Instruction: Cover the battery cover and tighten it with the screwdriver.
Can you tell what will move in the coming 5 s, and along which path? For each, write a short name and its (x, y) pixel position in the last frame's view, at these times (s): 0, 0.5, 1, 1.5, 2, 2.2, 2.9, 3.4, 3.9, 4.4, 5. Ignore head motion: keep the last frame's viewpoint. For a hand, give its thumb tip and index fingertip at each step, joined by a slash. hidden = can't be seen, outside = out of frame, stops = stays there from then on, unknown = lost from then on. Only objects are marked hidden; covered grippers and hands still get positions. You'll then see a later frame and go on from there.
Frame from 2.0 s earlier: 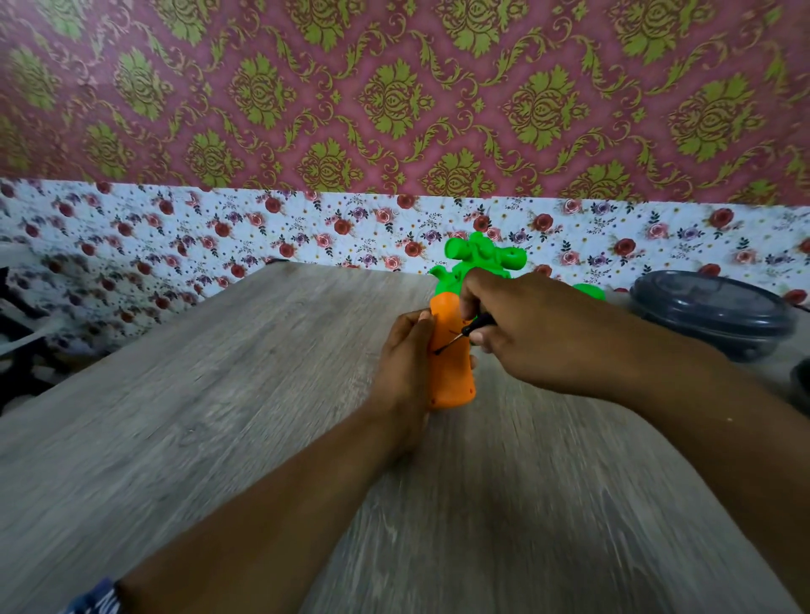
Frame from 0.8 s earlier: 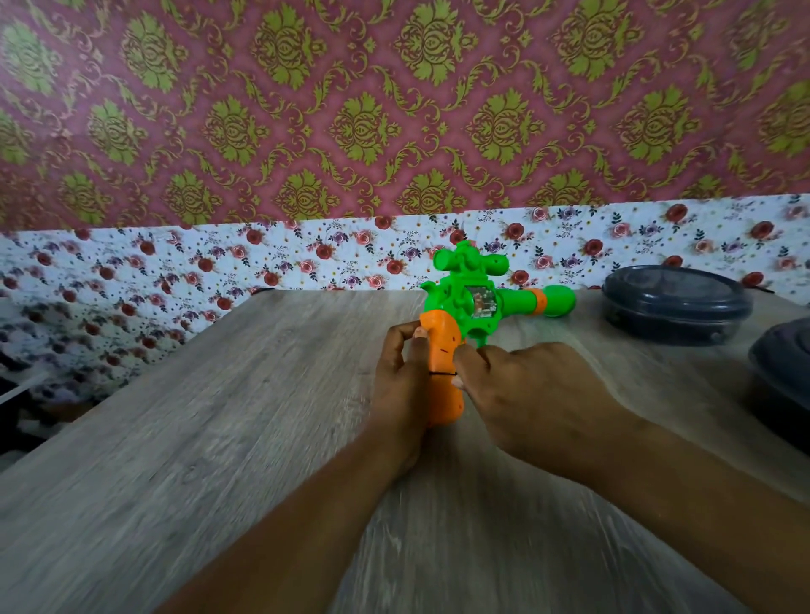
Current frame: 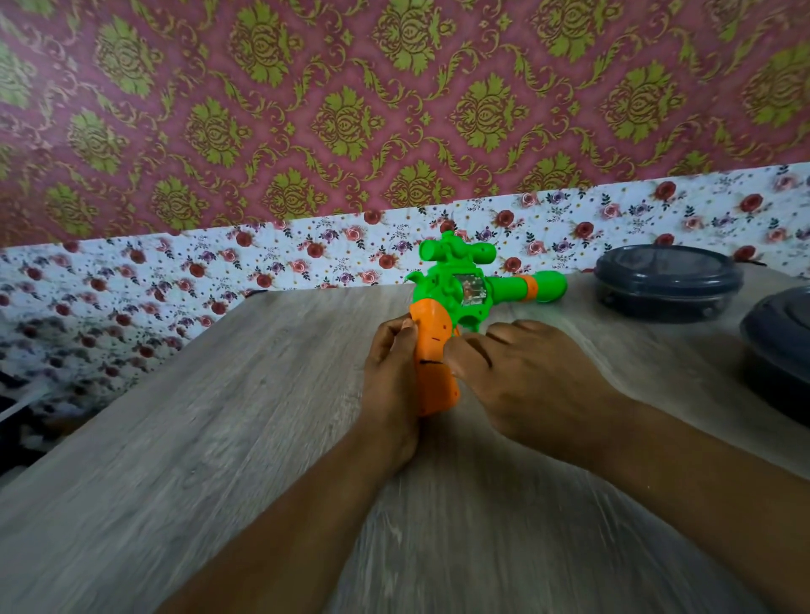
small black-handled screwdriver: (442, 363) (454, 365) (442, 361) (439, 366) (458, 376) (449, 374) (471, 354) (457, 358) (438, 362) (435, 372) (467, 373)
right hand: (475, 362)/(456, 348) (461, 370)/(466, 360) (437, 351)/(451, 354) (479, 374)/(466, 370) (451, 360)/(451, 381) (442, 366)/(441, 361) (451, 355)/(442, 353) (465, 368)/(458, 362) (475, 363)/(458, 359) (449, 357)/(443, 368) (457, 368)/(460, 343)

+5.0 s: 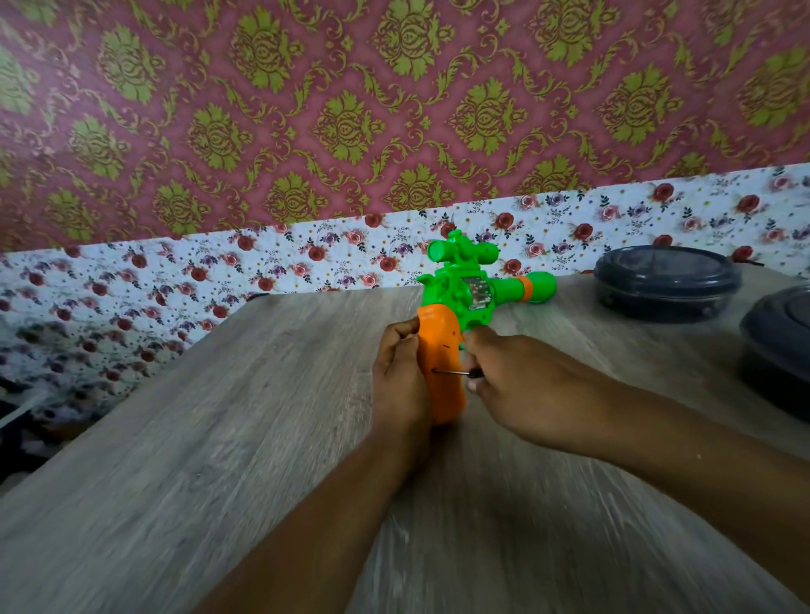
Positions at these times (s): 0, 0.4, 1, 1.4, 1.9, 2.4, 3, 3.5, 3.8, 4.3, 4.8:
green and orange toy gun: (464, 294) (462, 294) (472, 296) (492, 300) (484, 296) (488, 298) (467, 294) stops
small black-handled screwdriver: (471, 373) (456, 362) (448, 374) (459, 374) (474, 374) (485, 400) (499, 367) (473, 374) (467, 374) stops
left hand: (419, 330)/(441, 317) (413, 341)/(433, 323) (416, 337)/(442, 327) (433, 333)/(454, 324) (427, 331)/(452, 315) (438, 328)/(453, 313) (413, 334)/(434, 317) (412, 334)/(433, 318) (409, 335)/(427, 318) (407, 332)/(423, 316) (411, 329)/(433, 315)
right hand: (460, 369)/(463, 344) (481, 358)/(463, 354) (485, 405)/(497, 386) (454, 376)/(478, 399) (486, 369)/(488, 364) (476, 376)/(487, 418) (485, 359)/(480, 365) (465, 380)/(448, 354) (464, 376)/(457, 353) (463, 381)/(460, 357) (469, 376)/(482, 372)

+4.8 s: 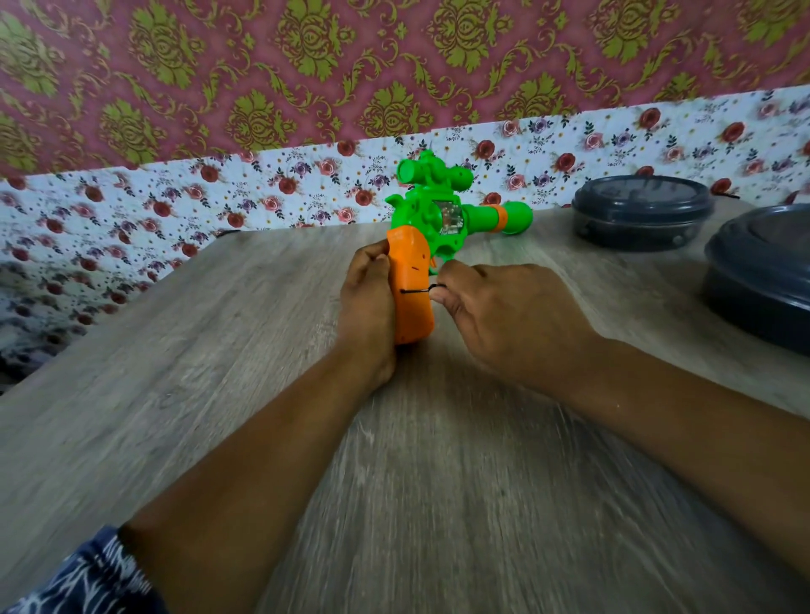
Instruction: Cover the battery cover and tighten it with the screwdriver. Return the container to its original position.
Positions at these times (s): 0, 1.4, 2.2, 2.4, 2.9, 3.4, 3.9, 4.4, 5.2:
green and orange toy gun: (437, 218) (442, 219) (409, 249) (405, 255) (400, 260) stops
small black-handled screwdriver: (430, 289) (448, 303) (439, 285) (432, 292) (426, 296) (521, 265) (546, 294) (550, 293) (554, 301)
left hand: (382, 253)/(404, 237) (386, 253)/(409, 243) (377, 277)/(385, 287) (390, 277)/(380, 298) (381, 294)/(375, 310) (468, 276)/(465, 260) (502, 325)/(495, 299) (509, 334)/(505, 304) (519, 347)/(500, 336)
right hand: (436, 291)/(451, 290) (451, 290)/(457, 308) (434, 282)/(431, 308) (429, 292)/(421, 304) (426, 295)/(413, 305) (514, 273)/(510, 260) (536, 298)/(537, 299) (542, 296)/(537, 291) (546, 307)/(527, 302)

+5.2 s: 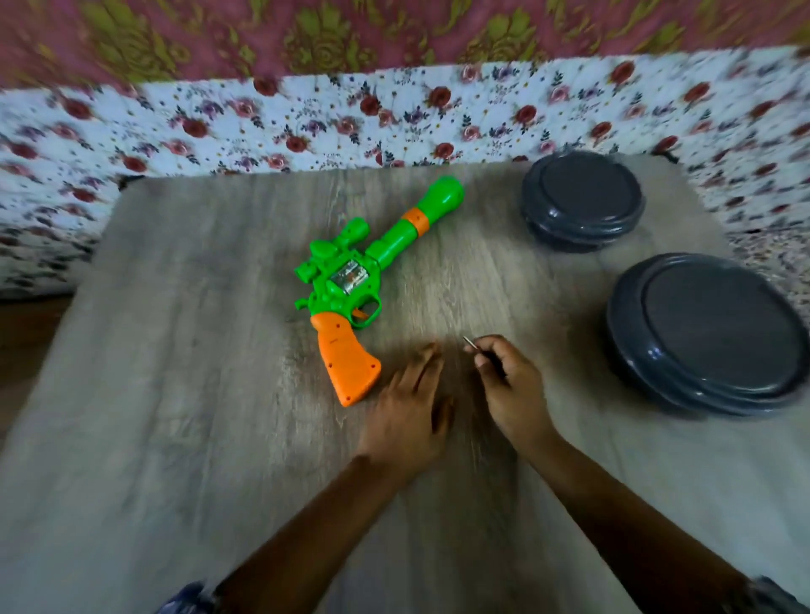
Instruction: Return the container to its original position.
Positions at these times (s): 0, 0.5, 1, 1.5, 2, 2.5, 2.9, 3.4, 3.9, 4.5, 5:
small black-handled screwdriver: (482, 352) (530, 370) (777, 328) outside outside (782, 375) (651, 388) (523, 310) (109, 389) outside outside
small round grey lidded container: (582, 200) (582, 200) (582, 200) (582, 200) (577, 198) (485, 192) (256, 258) (83, 319) outside outside outside
large round grey lidded container: (706, 333) (706, 333) (706, 333) (706, 333) (700, 338) (638, 342) (497, 346) (382, 297) (72, 356) outside outside
left hand: (451, 403)/(438, 369) (443, 392)/(440, 348) (525, 281)/(512, 250) (580, 227)/(578, 238) (577, 214)/(573, 228) (449, 220)/(455, 222) (198, 308)/(208, 315) (8, 396)/(37, 404) outside outside outside
right hand: (475, 356)/(461, 350) (527, 374)/(504, 370) (788, 340)/(773, 312) (805, 343)/(790, 386) (793, 347)/(799, 389) (747, 354)/(733, 399) (611, 363)/(587, 402) (492, 297)/(488, 344) (175, 314)/(158, 350) outside outside

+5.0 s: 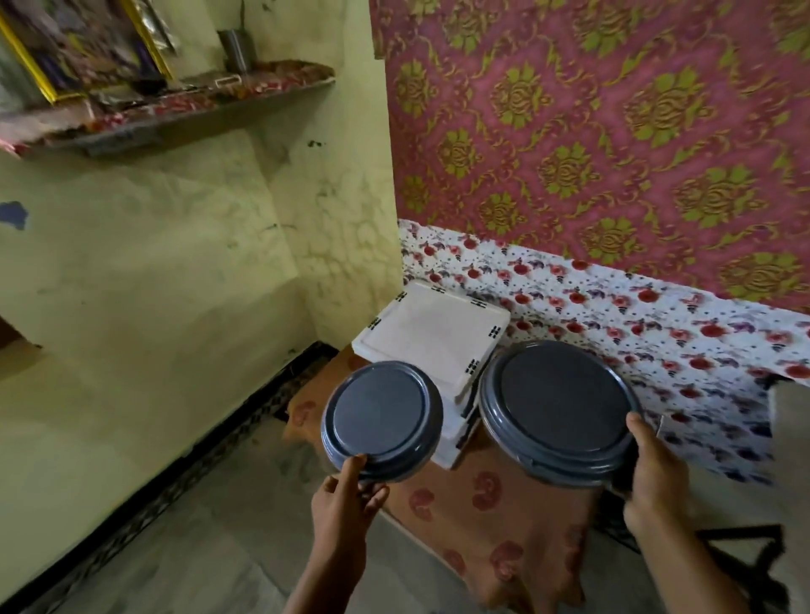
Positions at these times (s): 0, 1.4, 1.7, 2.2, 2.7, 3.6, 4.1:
small black-handled screwdriver: (658, 430) (446, 527) (424, 475) (435, 435) (447, 420) (376, 312) hidden
small round grey lidded container: (381, 420) (433, 325) stops
large round grey lidded container: (559, 411) (409, 468) (383, 435) (392, 395) (405, 394) (383, 359) (383, 359)
left hand: (364, 453)/(369, 463) (409, 344)/(407, 358) (375, 421)/(372, 429) (386, 394)/(383, 399) (396, 400)/(396, 393) (359, 352)/(362, 328) (360, 350)/(368, 327)
right hand: (626, 410)/(618, 417) (435, 491)/(413, 516) (416, 460)/(407, 464) (427, 436)/(419, 428) (442, 419)/(437, 412) (372, 309)/(375, 312) (385, 315)/(389, 314)

